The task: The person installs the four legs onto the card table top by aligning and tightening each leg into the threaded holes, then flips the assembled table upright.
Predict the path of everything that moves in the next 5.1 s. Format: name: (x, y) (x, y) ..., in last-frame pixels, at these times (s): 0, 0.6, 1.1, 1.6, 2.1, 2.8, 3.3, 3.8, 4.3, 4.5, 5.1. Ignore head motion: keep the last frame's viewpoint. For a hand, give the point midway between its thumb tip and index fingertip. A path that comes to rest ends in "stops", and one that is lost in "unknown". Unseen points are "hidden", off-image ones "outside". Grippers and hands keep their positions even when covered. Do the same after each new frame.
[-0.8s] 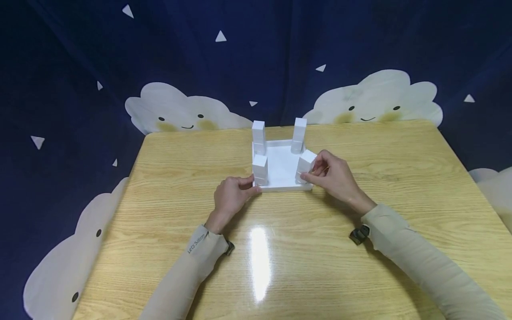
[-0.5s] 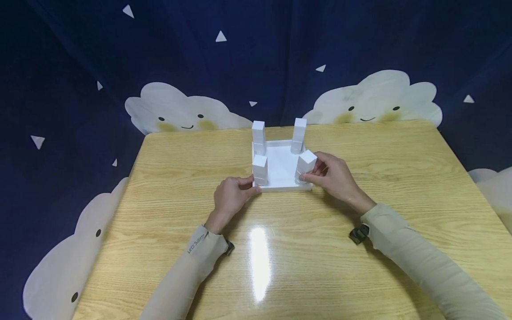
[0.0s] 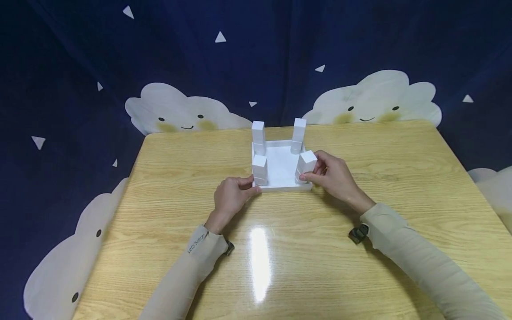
white miniature table top with legs: (282, 165) (282, 165) (282, 165) (282, 165) (282, 165) (282, 165) (282, 165) (281, 165) (284, 175) (284, 184) (288, 191)
left hand: (260, 184) (260, 184) (260, 184) (260, 184) (260, 184) (260, 185) (257, 181) (263, 187) (262, 192) (263, 200) (263, 203)
right hand: (307, 171) (308, 170) (310, 172) (310, 172) (309, 174) (309, 174) (307, 185) (306, 188) (313, 195) (318, 203) (322, 203)

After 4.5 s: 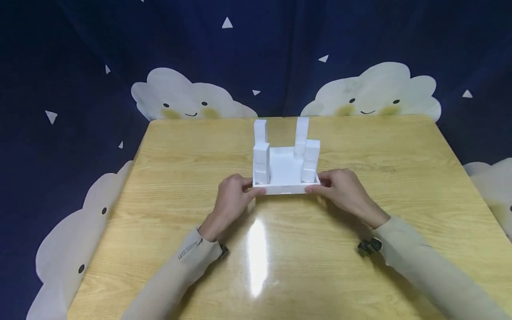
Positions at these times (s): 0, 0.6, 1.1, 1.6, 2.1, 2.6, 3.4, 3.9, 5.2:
white square table leg: (310, 162) (315, 154) (313, 138) (311, 125) (309, 117) (308, 117) (308, 118) (307, 119) (308, 169)
white miniature table top with legs: (285, 171) (288, 176) (289, 167) (288, 157) (288, 151) (289, 152) (289, 154) (290, 155) (291, 134)
left hand: (263, 186) (263, 188) (254, 173) (257, 158) (259, 147) (260, 142) (263, 153) (264, 160) (266, 136)
right hand: (316, 190) (321, 189) (324, 174) (322, 158) (320, 146) (321, 141) (317, 159) (316, 162) (319, 137)

